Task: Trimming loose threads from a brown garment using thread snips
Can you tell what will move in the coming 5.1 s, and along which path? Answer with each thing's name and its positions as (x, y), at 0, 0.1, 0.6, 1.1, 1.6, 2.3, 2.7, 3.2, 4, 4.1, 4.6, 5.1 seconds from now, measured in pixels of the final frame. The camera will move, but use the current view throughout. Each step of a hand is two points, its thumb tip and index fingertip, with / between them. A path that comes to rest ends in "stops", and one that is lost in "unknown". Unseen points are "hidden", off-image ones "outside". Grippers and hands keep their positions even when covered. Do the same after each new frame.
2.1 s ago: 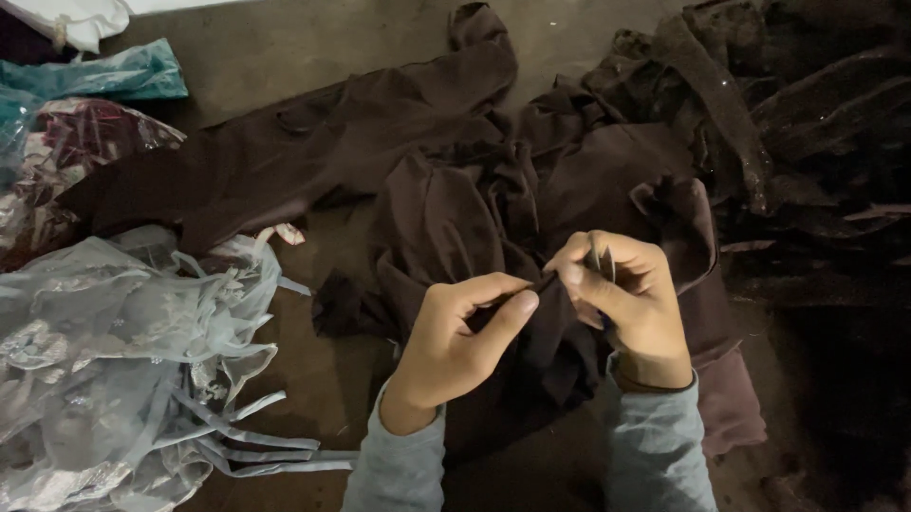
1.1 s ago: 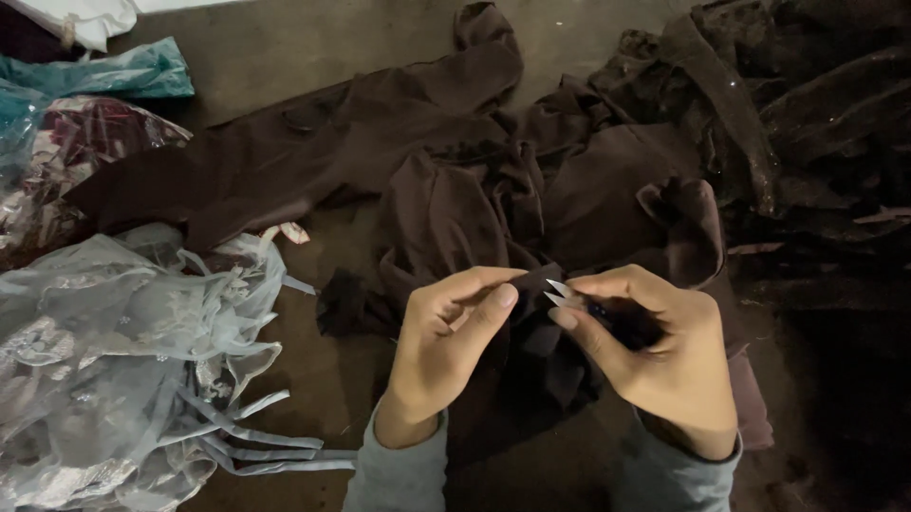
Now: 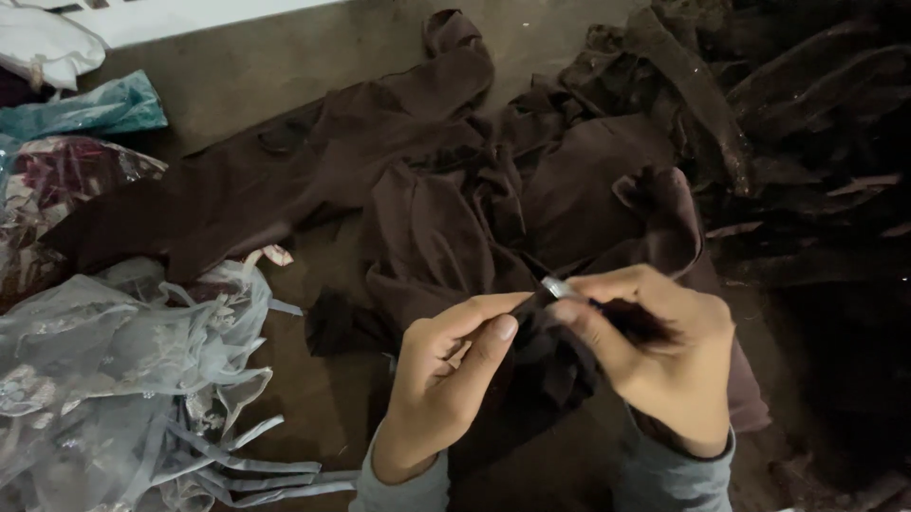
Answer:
blue-handled thread snips: (572, 296) (593, 269) (600, 305) (623, 323) (581, 314) (572, 317) (571, 318) (602, 288) (627, 310) (613, 308) (616, 306) (666, 245)
left hand: (508, 323)/(538, 296) (505, 322)/(537, 302) (524, 311)/(518, 270) (478, 314)/(478, 300) (475, 310)/(463, 315) (488, 322)/(473, 327) (485, 323)/(466, 325) (479, 319)/(463, 324) (463, 283)/(468, 270) (465, 293)/(466, 275) (479, 306)/(474, 298) (451, 289)/(444, 283)
right hand: (555, 304)/(570, 295) (578, 271)/(593, 265) (542, 288)/(564, 303) (582, 290)/(602, 289) (546, 317)/(558, 256) (533, 322)/(558, 302) (530, 329)/(555, 301) (570, 298)/(591, 270) (565, 291)/(571, 290) (554, 313)/(559, 282) (527, 315)/(546, 278) (596, 245)/(619, 185)

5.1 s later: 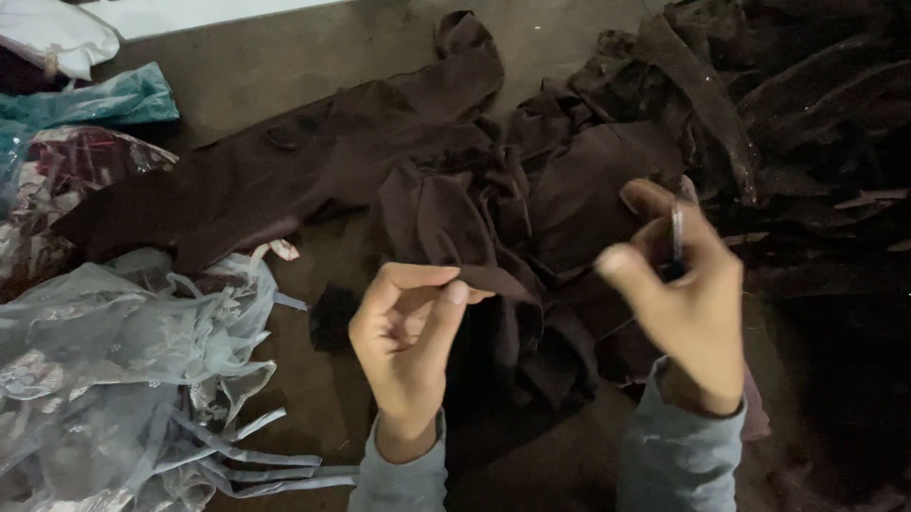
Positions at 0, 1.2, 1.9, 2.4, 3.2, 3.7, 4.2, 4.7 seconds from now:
blue-handled thread snips: (676, 249) (587, 278) (737, 254) (653, 226) (580, 308) (588, 312) stops
left hand: (460, 286)/(453, 279) (521, 302)/(518, 289) (430, 321)/(436, 318) (429, 285)/(441, 299) (459, 296)/(471, 302) (469, 296)/(477, 318) (467, 295)/(477, 321) (467, 297)/(480, 311)
right hand: (606, 247)/(631, 188) (543, 294)/(548, 294) (708, 265)/(708, 279) (632, 222)/(633, 188) (552, 323)/(570, 275) (563, 322)/(572, 285) (557, 327)/(577, 286) (558, 323)/(571, 296)

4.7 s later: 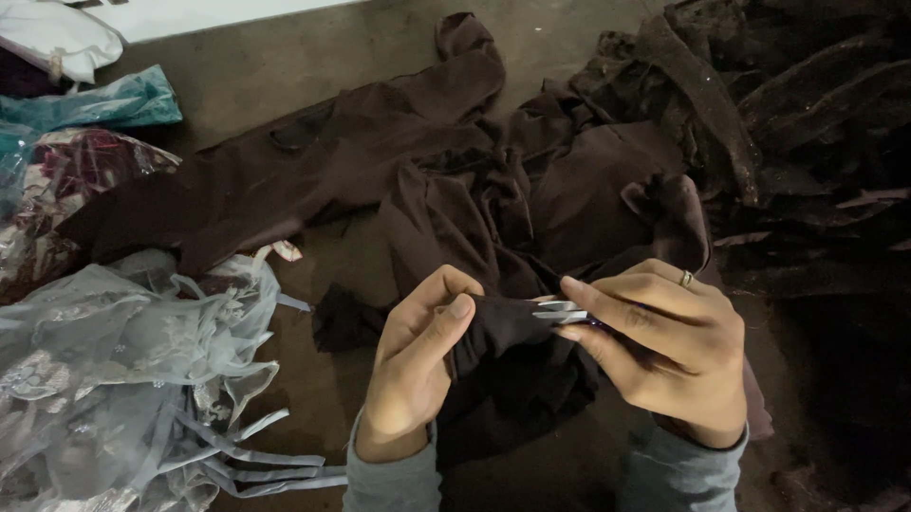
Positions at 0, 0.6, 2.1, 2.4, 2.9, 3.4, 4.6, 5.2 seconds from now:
blue-handled thread snips: (582, 314) (576, 310) (584, 302) (577, 309) (574, 301) (575, 305) (651, 257) (730, 233)
left hand: (465, 297)/(478, 311) (470, 298)/(486, 312) (470, 297)/(479, 310) (483, 300)/(497, 320) (481, 299)/(494, 317) (468, 289)/(482, 307) (510, 312)/(509, 292) (476, 316)/(471, 309)
right hand: (556, 322)/(569, 295) (553, 323)/(564, 295) (562, 314)/(574, 284) (552, 322)/(567, 282) (560, 308)/(566, 289) (548, 319)/(560, 278) (603, 251)/(611, 275) (677, 222)/(679, 230)

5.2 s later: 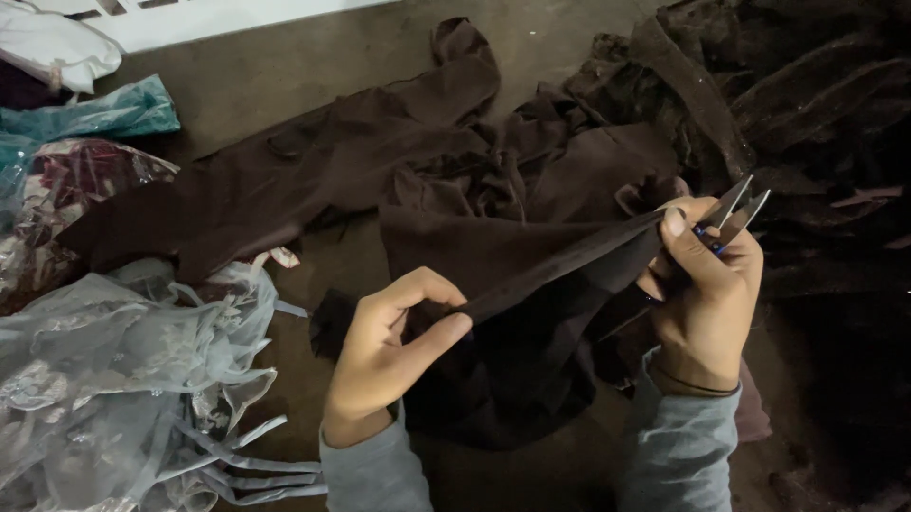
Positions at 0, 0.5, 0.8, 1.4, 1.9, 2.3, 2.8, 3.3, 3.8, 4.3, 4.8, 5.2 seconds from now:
brown garment: (501, 250) (505, 266) (497, 271) (491, 259) (488, 238) (491, 238) (491, 239) (495, 235) stops
blue-handled thread snips: (719, 230) (744, 271) (736, 290) (767, 240) (643, 228) (589, 293) (588, 276) (570, 301) (570, 311) stops
right hand: (667, 221)/(669, 228) (670, 308)/(694, 296) (682, 305)/(673, 315) (727, 229)/(724, 243) (634, 233)/(628, 222) (530, 319)/(521, 292) (548, 279)/(540, 258) (539, 319)/(556, 284) (541, 326)/(563, 293) (547, 313)/(566, 323) (541, 321)/(554, 302) (546, 323)/(559, 306)

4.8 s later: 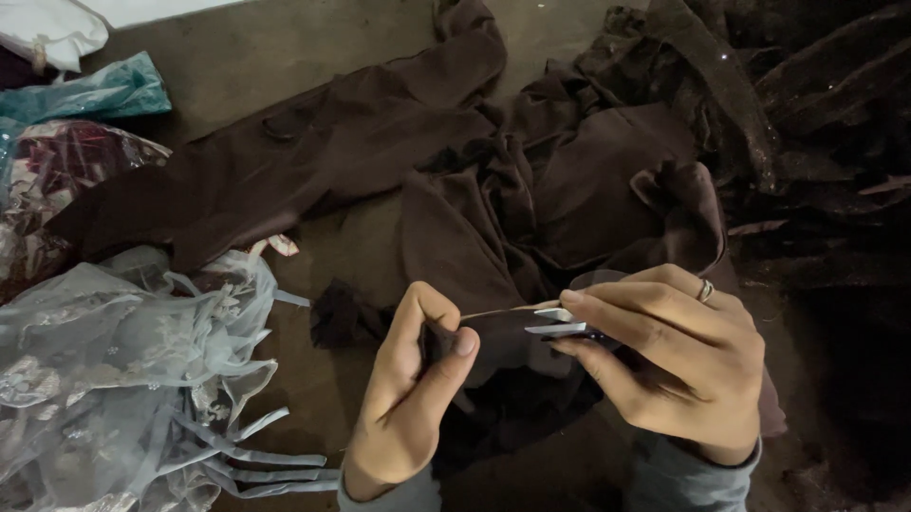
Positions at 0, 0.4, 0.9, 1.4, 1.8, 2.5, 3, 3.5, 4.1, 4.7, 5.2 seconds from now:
blue-handled thread snips: (578, 324) (580, 325) (583, 322) (567, 319) (567, 317) (666, 258) (634, 290) (569, 316) (577, 324) (579, 316) (563, 309)
left hand: (468, 332)/(448, 350) (469, 335)/(451, 352) (474, 337)/(455, 350) (487, 331)/(469, 352) (475, 332)/(457, 352) (454, 287)/(487, 282) (413, 272)/(451, 281) (419, 289)/(464, 291) (431, 292)/(472, 298) (428, 289)/(460, 308) (429, 287)/(450, 313)
right hand: (555, 334)/(569, 315) (560, 337)/(576, 319) (563, 336)/(578, 317) (555, 330)/(560, 299) (561, 326)/(567, 303) (631, 267)/(660, 225) (591, 311)/(630, 268) (548, 339)/(580, 309) (550, 342)/(582, 309) (560, 333)/(584, 308) (563, 322)/(576, 313)

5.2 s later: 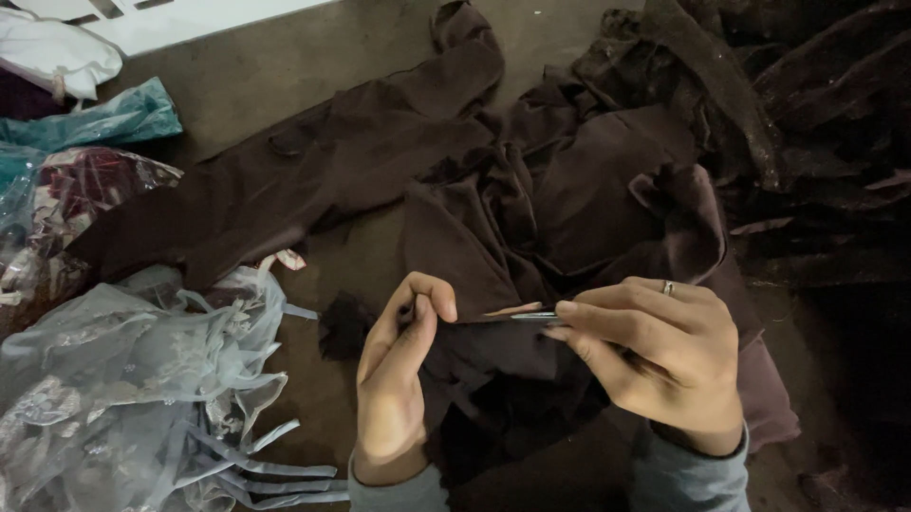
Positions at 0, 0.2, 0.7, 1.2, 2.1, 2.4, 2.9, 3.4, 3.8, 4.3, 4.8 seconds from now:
blue-handled thread snips: (555, 317) (554, 310) (607, 290) (647, 286) (606, 327) (580, 353) (569, 346) (583, 355) (575, 351) (612, 320) (577, 347)
left hand: (423, 299)/(445, 324) (444, 314)/(440, 334) (468, 304)/(425, 322) (485, 315)/(490, 329) (442, 340)/(426, 364) (446, 355)/(431, 383) (435, 349)/(424, 367) (433, 334)/(434, 364) (433, 332)/(431, 356) (422, 322)/(422, 349) (419, 320)/(413, 351)
right hand: (556, 330)/(568, 322) (560, 324)/(571, 314) (554, 308)/(557, 261) (568, 297)/(575, 298) (577, 351)/(583, 286) (552, 367)/(562, 314) (564, 350)/(576, 329) (556, 368)/(569, 316) (562, 357)/(573, 322) (589, 327)/(607, 297) (555, 353)/(570, 313)

